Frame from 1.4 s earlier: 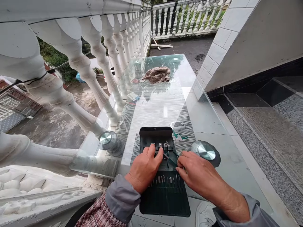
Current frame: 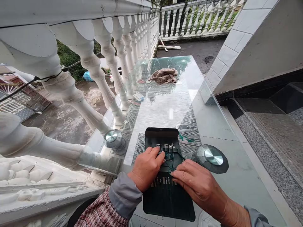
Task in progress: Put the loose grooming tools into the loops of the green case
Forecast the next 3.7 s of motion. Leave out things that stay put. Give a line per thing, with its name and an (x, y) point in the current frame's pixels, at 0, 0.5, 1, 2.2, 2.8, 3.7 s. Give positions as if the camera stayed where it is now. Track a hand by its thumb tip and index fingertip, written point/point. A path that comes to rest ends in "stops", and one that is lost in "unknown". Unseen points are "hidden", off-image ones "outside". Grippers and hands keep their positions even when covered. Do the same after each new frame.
small green-handled grooming scissors: (170, 170) (167, 170) (166, 165) hidden hidden hidden
left hand: (162, 159)/(163, 154) (160, 158)/(164, 152) (158, 159)/(159, 162) (157, 162)/(156, 166) (157, 161)/(157, 165) (162, 167)/(160, 159)
right hand: (178, 176)/(173, 177) (173, 179)/(171, 184) (169, 177)/(171, 185) (163, 168)/(165, 171) (163, 167)/(167, 172) (174, 155)/(165, 147)

